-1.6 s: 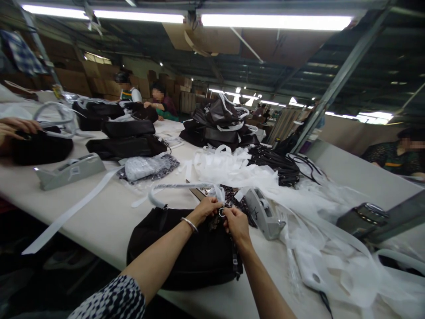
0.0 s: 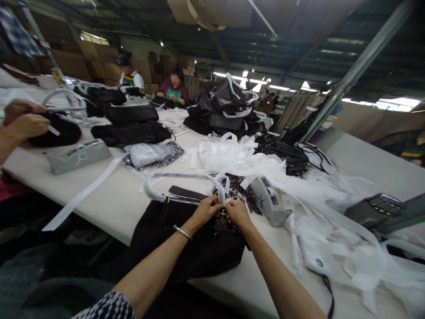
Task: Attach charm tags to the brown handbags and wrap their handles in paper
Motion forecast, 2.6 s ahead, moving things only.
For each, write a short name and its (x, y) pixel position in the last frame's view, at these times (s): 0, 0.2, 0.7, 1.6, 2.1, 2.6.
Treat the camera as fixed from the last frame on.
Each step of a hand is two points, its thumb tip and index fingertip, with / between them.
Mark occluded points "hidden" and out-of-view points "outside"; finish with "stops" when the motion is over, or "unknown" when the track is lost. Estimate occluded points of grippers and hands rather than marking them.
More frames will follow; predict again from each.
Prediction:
dark brown handbag with wrapped handles: (186, 237) (186, 237) (185, 241) (184, 247) (184, 251) (184, 230)
metal charm tag with ring: (220, 220) (219, 220) (217, 222) (218, 239) (214, 235) (215, 229)
left hand: (225, 206)/(222, 206) (223, 206)/(220, 206) (219, 215)/(215, 212) (223, 228)/(221, 230) (222, 228)/(216, 231) (218, 230)/(216, 228)
right hand: (226, 204)/(225, 211) (224, 206)/(224, 213) (225, 210)/(223, 217) (223, 238)/(218, 233) (257, 215)/(251, 210) (240, 183)/(241, 186)

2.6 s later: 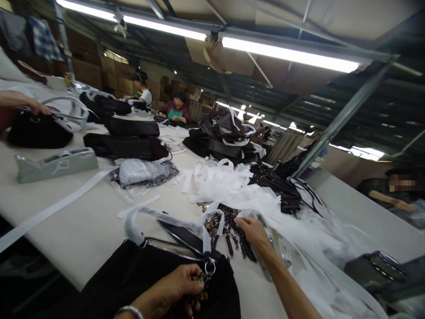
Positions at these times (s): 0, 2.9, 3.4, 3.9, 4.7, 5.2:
dark brown handbag with wrapped handles: (163, 284) hidden (174, 234) (172, 233) (178, 250) (178, 251)
metal charm tag with ring: (203, 285) hidden (220, 268) (214, 274) (204, 284) (208, 276)
white wrapping paper sheet: hidden (338, 198) hidden (192, 307) outside (197, 317)
right hand: (236, 222)/(236, 225) (376, 212)/(370, 214) unknown

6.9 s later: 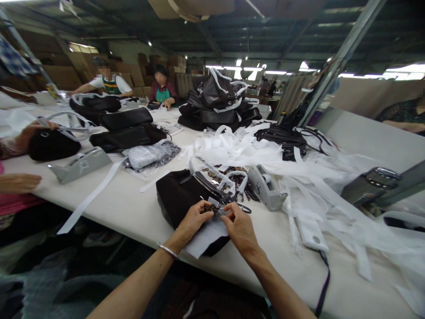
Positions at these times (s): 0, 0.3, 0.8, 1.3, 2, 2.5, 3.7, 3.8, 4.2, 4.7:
left hand: (215, 214)/(213, 209) (215, 214)/(214, 209) (213, 210)/(214, 209) (209, 208)/(213, 207) (211, 212)/(214, 209) (213, 210)/(214, 208) (223, 206)/(221, 210) stops

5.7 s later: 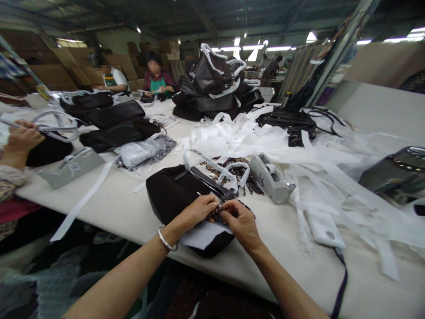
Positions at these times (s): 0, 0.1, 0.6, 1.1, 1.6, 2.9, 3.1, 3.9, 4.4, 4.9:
left hand: (222, 204)/(219, 208) (223, 204)/(219, 209) (220, 207)/(222, 210) (216, 207)/(219, 208) (216, 205)/(218, 208) (215, 207)/(218, 211) (215, 208)/(217, 211) (217, 206)/(218, 209) (217, 207)/(218, 209) (214, 208)/(217, 204)
right hand: (222, 213)/(223, 209) (223, 213)/(224, 211) (224, 213)/(229, 213) (223, 214)/(224, 208) (220, 210)/(222, 206) (219, 207)/(216, 210) (218, 207)/(217, 209) (226, 197)/(228, 202) (227, 210)/(230, 213) (225, 210)/(228, 215)

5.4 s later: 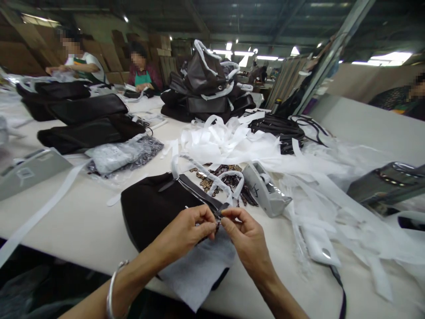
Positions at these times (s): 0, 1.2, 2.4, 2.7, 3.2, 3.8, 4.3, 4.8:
left hand: (217, 224)/(215, 228) (211, 217)/(212, 222) (206, 221)/(207, 225) (207, 222)/(208, 226) (210, 223)/(214, 223) (209, 223)/(214, 225) (213, 220)/(211, 225) (218, 221)/(214, 225)
right hand: (223, 218)/(225, 216) (223, 217)/(218, 219) (218, 221)/(216, 221) (220, 221)/(217, 221) (218, 221)/(216, 221) (219, 220)/(215, 222) (223, 219)/(217, 218) (226, 217)/(222, 220)

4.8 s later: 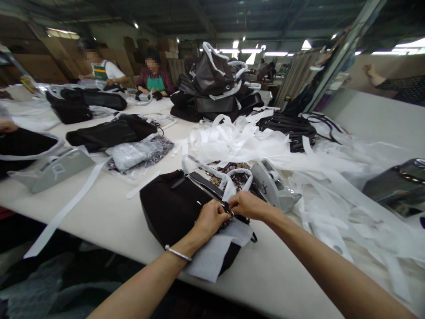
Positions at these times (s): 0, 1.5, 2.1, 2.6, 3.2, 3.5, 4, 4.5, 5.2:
metal charm tag with ring: (226, 217) (236, 214) (214, 220) (214, 221) (214, 221) (214, 221) (214, 222) (214, 222) (218, 219)
left hand: (227, 215)/(223, 218) (237, 213)/(237, 217) (217, 194)/(217, 197) (216, 196)/(216, 199) (216, 196)/(216, 201) (216, 197)/(217, 201) (217, 197)/(218, 203) (216, 197)/(217, 201) (222, 203)/(225, 209)
right hand: (235, 211)/(231, 214) (243, 199)/(242, 203) (231, 201)/(233, 201) (220, 200)/(230, 198) (219, 198)/(228, 201) (219, 199)/(229, 202) (220, 201)/(229, 203) (219, 200)/(229, 202) (221, 203)/(233, 203)

